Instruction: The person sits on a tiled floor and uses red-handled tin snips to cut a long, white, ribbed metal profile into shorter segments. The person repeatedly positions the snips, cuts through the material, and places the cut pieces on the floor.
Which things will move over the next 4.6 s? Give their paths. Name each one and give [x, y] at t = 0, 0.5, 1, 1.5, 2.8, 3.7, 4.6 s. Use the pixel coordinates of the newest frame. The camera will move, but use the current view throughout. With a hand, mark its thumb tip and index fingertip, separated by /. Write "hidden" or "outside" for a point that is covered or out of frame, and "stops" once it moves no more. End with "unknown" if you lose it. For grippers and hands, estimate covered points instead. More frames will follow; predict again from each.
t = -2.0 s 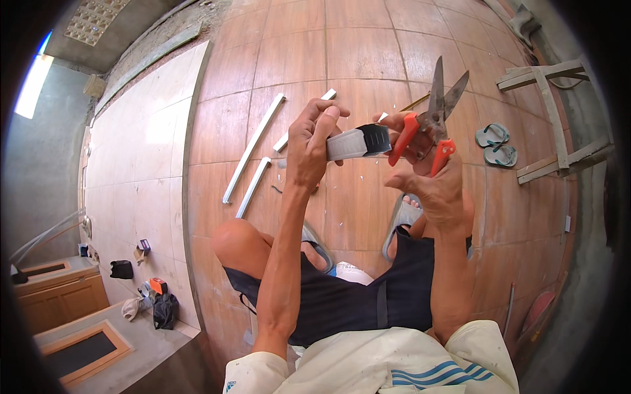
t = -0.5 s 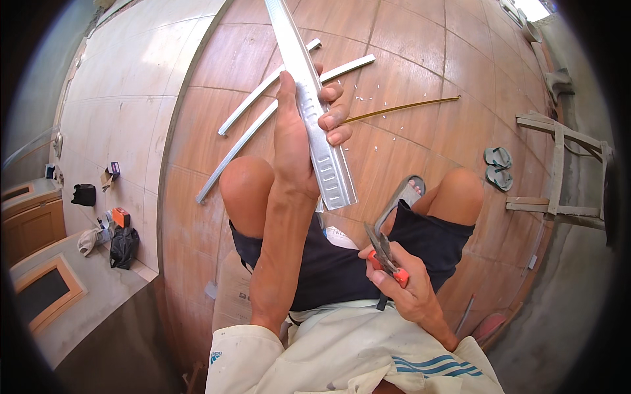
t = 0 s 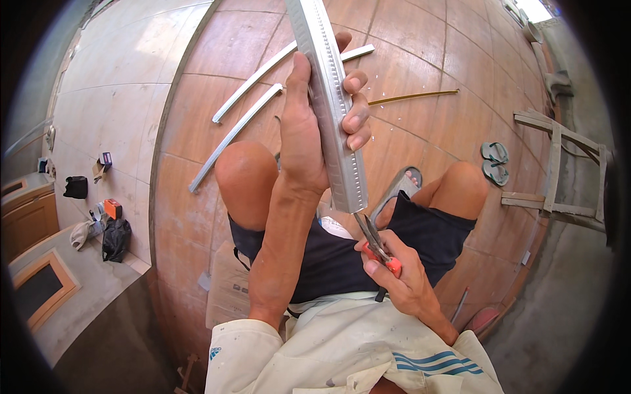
ribbed silver metal profile: [325, 84] [326, 86] [332, 87] [332, 87] [342, 92] [291, 80] [293, 76]
red-handled tin snips: [376, 246] [376, 245] [377, 244] [380, 243] [382, 245] [387, 230] [385, 225]
left hand: [287, 54]/[344, 41] [286, 58]/[346, 39] [290, 57]/[354, 41] [286, 57]/[352, 42] [310, 58]/[356, 48] [328, 62]/[296, 51] [332, 60]/[297, 50]
right hand: [366, 265]/[363, 248] [365, 261]/[366, 248] [365, 260]/[368, 248] [369, 259]/[371, 249] [372, 254]/[378, 255] [376, 242]/[372, 236] [373, 238]/[369, 241]

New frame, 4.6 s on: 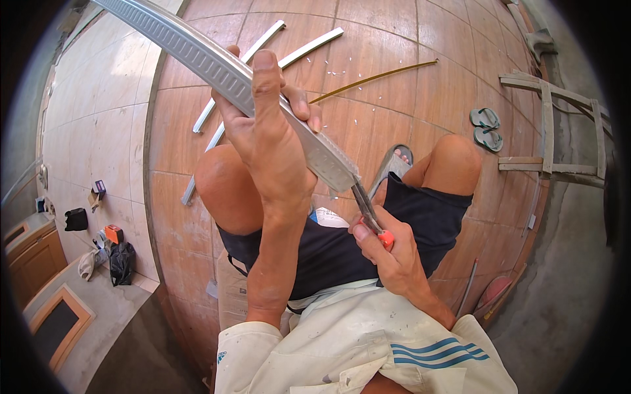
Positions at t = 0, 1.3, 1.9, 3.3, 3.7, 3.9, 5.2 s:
ribbed silver metal profile: [237, 79] [245, 83] [270, 75] [289, 68] [285, 66] [285, 83] [312, 81]
red-handled tin snips: [370, 213] [433, 211] [418, 197] [392, 191] [384, 190] [378, 191] [422, 235]
left hand: [266, 54]/[241, 51] [259, 60]/[265, 69] [306, 63]/[276, 53] [321, 62]/[268, 53] [299, 61]/[298, 51] [263, 71]/[293, 62] [274, 59]/[331, 39]
right hand: [357, 228]/[356, 230] [384, 209]/[395, 185] [360, 190]/[391, 158] [387, 197]/[394, 180] [372, 205]/[362, 206] [370, 202]/[350, 195] [358, 210]/[388, 187]

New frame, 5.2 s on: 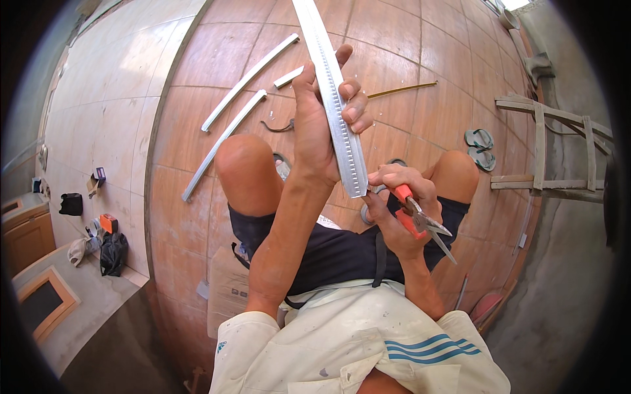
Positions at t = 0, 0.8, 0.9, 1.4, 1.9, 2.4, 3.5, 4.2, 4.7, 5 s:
ribbed silver metal profile: [329, 84] [369, 100] [367, 96] [414, 127] [411, 145] [420, 151] [354, 152] [312, 97] [383, 209] [363, 227]
red-handled tin snips: [418, 218] [428, 192] [432, 187] [439, 160] [422, 174] [428, 177] [398, 179] [379, 198] [476, 186] [439, 198]
left hand: [301, 62]/[347, 51] [357, 81]/[392, 92] [354, 81]/[388, 93] [401, 114]/[421, 138] [387, 238]/[376, 205] [384, 248]/[393, 236] [392, 252]/[406, 230] [337, 98]/[320, 89] [324, 274]/[320, 238] [348, 267]/[340, 224]
right hand: [361, 196]/[388, 174] [380, 204]/[390, 180] [388, 206]/[393, 175] [441, 176]/[401, 162] [410, 196]/[390, 175] [422, 204]/[399, 184] [397, 224]/[368, 189] [365, 229]/[353, 202] [434, 203]/[430, 166] [378, 236]/[396, 186]

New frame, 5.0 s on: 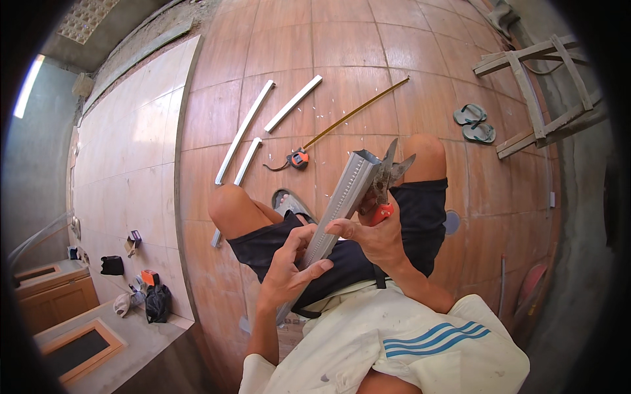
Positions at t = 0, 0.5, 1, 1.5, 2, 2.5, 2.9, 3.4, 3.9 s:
ribbed silver metal profile: [330, 225] [288, 238] [304, 136] [280, 141] [411, 176] [328, 207] [321, 243] [311, 259] [308, 264]
red-handled tin snips: [385, 179] [435, 180] [437, 213] [403, 221] [438, 168] [346, 243] [416, 216] [401, 234] [396, 231]
left hand: [331, 263]/[320, 228] [312, 256]/[298, 225] [313, 171]/[302, 158] [297, 192]/[312, 181] [315, 289]/[314, 274] [331, 212]/[322, 187] [357, 221]/[357, 202] [361, 225]/[357, 214] [358, 227]/[356, 217]
right hand: [331, 226]/[347, 183] [392, 232]/[405, 173] [386, 209]/[416, 193] [373, 234]/[387, 203] [412, 190]/[399, 144] [310, 266]/[317, 235] [406, 230]/[403, 217] [396, 245]/[397, 235] [391, 243]/[393, 240]

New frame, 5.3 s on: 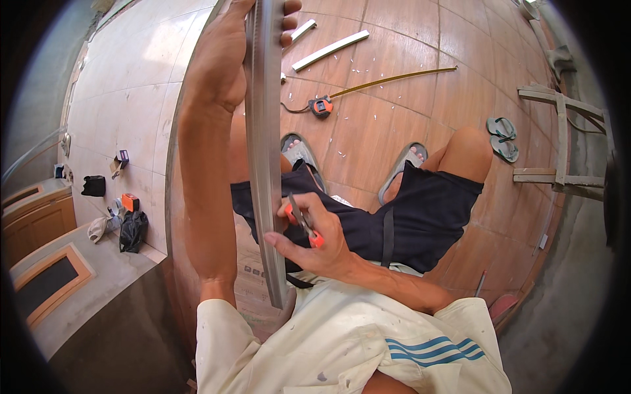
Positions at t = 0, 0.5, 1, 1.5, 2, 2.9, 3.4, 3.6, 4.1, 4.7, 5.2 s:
ribbed silver metal profile: [264, 138] [376, 92] [342, 82] [333, 82] [331, 85] [331, 86] [290, 85] [287, 84] [284, 85] [280, 87] [276, 88]
red-handled tin snips: [302, 221] [428, 73] [381, 220] [380, 215] [379, 215] [378, 217] [382, 208] stops
left hand: outside/[273, 1] [364, 125]/[385, 133] [326, 69]/[355, 67] [320, 75]/[347, 66] [315, 76]/[347, 67] [316, 78]/[342, 66] [301, 87]/[310, 88] [301, 88]/[307, 89] [300, 88]/[305, 93] stops
right hand: [270, 242]/[287, 210] [392, 78]/[399, 79] [369, 230]/[371, 227] [367, 223]/[372, 226] [364, 224]/[371, 233] [365, 223]/[373, 238] [368, 217]/[373, 225] [369, 215]/[375, 224] [368, 211]/[375, 219] stops

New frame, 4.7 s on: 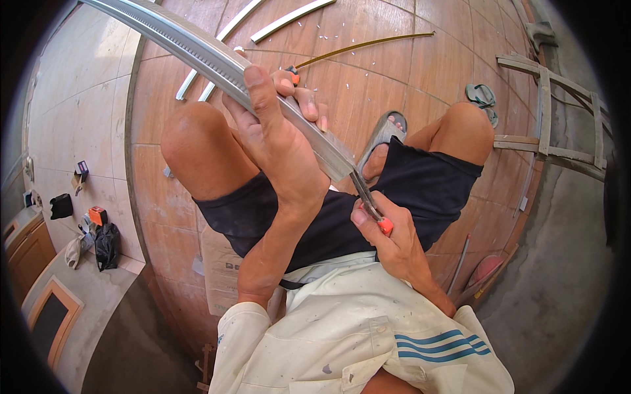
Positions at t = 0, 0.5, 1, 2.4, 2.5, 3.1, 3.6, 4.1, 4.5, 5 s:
ribbed silver metal profile: [227, 69] [222, 72] [221, 77] [299, 69] [299, 69] [297, 70] [296, 70] [250, 65] [232, 71] [225, 75]
left hand: [250, 70]/[259, 73] [253, 72]/[261, 78] [254, 77]/[258, 81] [273, 56]/[302, 33] [272, 56]/[302, 32] [270, 57]/[301, 29] [270, 58]/[305, 39] [265, 66]/[278, 70] [263, 69]/[262, 78] [259, 72]/[255, 80]
right hand: [355, 213]/[360, 215] [358, 208]/[365, 212] [362, 205]/[371, 210] [357, 228]/[362, 232] [356, 229]/[362, 233] [353, 231]/[361, 241] [354, 228]/[363, 242] [356, 223]/[358, 225] [359, 212]/[361, 216] [357, 209]/[363, 214]

